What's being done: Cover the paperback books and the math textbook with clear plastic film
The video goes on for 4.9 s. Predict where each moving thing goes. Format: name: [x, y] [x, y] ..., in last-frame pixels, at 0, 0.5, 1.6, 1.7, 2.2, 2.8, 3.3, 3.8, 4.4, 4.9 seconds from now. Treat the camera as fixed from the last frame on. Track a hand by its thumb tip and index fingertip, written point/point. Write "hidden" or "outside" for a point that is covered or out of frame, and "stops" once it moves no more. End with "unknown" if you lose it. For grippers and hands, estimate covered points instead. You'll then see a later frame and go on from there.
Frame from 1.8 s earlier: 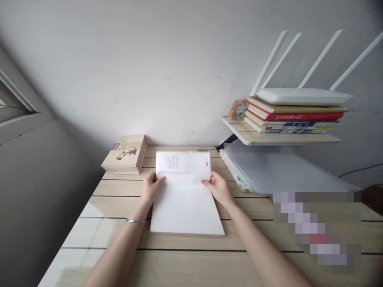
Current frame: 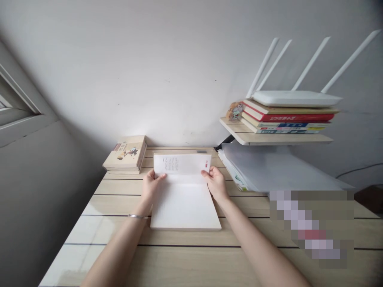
beige illustrated paperback with clear plastic cover: [184, 193] [184, 192] [183, 197] [183, 197] [185, 199] [185, 198] [185, 192] [183, 206] stops
left hand: [167, 175]/[163, 172] [165, 176]/[161, 175] [190, 203]/[182, 181] [190, 203]/[182, 181] [191, 203]/[182, 180] [176, 192]/[172, 180] [159, 178]/[156, 167] [154, 198]/[166, 199] [177, 222]/[179, 202] [185, 205]/[184, 185]
right hand: [201, 171]/[206, 173] [201, 174]/[206, 173] [184, 191]/[183, 179] [183, 190]/[182, 180] [169, 172]/[167, 165] [184, 165]/[184, 160] [202, 174]/[201, 167] [224, 208]/[204, 203] [233, 219]/[206, 209] [174, 196]/[178, 181]

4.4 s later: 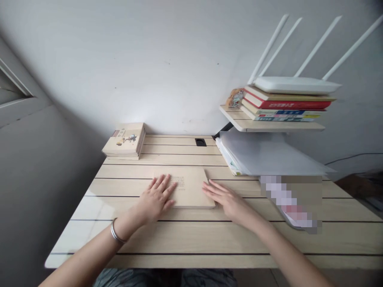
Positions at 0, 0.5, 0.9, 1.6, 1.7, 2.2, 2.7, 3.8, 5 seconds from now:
beige illustrated paperback with clear plastic cover: [182, 187] [181, 185] [181, 186] [180, 187] [180, 187] [183, 186] [182, 168] [174, 176] [173, 173]
left hand: [174, 201]/[177, 184] [182, 187]/[181, 170] [173, 185]/[167, 169] [150, 190]/[147, 184] [150, 189]/[147, 184] [163, 178]/[157, 186] [167, 167]/[164, 170] [179, 206]/[179, 185] [178, 200]/[179, 196]
right hand: [225, 199]/[201, 190] [172, 179]/[176, 165] [191, 179]/[195, 167] [205, 212]/[199, 190] [205, 212]/[197, 193] [194, 203]/[185, 193] [195, 165]/[193, 165] [194, 177]/[188, 170] [193, 192]/[186, 187]

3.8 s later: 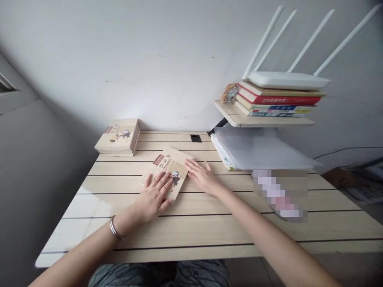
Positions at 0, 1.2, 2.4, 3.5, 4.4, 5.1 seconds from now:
left hand: [173, 202]/[173, 182] [172, 196]/[174, 192] [166, 193]/[171, 191] [168, 187]/[174, 180] [175, 196]/[180, 185] [176, 195]/[182, 187]
right hand: [188, 173]/[183, 166] [187, 187]/[180, 183] [200, 176]/[194, 173] [181, 193]/[175, 190] [181, 174]/[181, 174] [189, 162]/[197, 154]

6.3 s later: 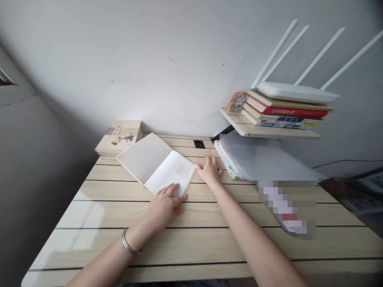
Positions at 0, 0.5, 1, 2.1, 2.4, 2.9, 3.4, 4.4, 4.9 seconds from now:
beige illustrated paperback with clear plastic cover: [169, 174] [168, 176] [168, 176] [177, 178] [176, 178] [177, 179] [177, 180] [171, 174] [175, 166]
left hand: [179, 210]/[187, 197] [177, 212]/[182, 206] [175, 225]/[183, 208] [165, 197]/[172, 192] [170, 208]/[180, 197] [183, 232]/[191, 208] [159, 176]/[162, 172] [159, 196]/[166, 181] [160, 188]/[160, 173]
right hand: [198, 164]/[205, 157] [183, 188]/[190, 171] [196, 163]/[204, 157] [180, 226]/[172, 210] [182, 232]/[173, 213] [190, 214]/[181, 196] [204, 170]/[202, 164] [186, 198]/[183, 183] [191, 186]/[187, 177]

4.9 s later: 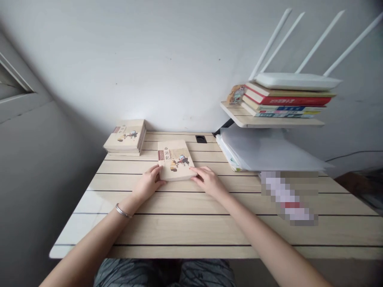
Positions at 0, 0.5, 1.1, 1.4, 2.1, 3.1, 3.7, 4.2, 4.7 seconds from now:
left hand: [163, 180]/[162, 166] [161, 175]/[159, 163] [156, 166]/[155, 161] [161, 173]/[160, 162] [163, 177]/[163, 166] [168, 177]/[170, 170] [157, 169]/[164, 165] [166, 170]/[158, 154] [153, 167]/[156, 158]
right hand: [192, 178]/[188, 170] [197, 178]/[192, 170] [198, 174]/[191, 163] [194, 178]/[189, 166] [188, 176]/[187, 164] [174, 176]/[175, 167] [193, 165]/[193, 163] [170, 172]/[182, 155] [193, 167]/[191, 157]

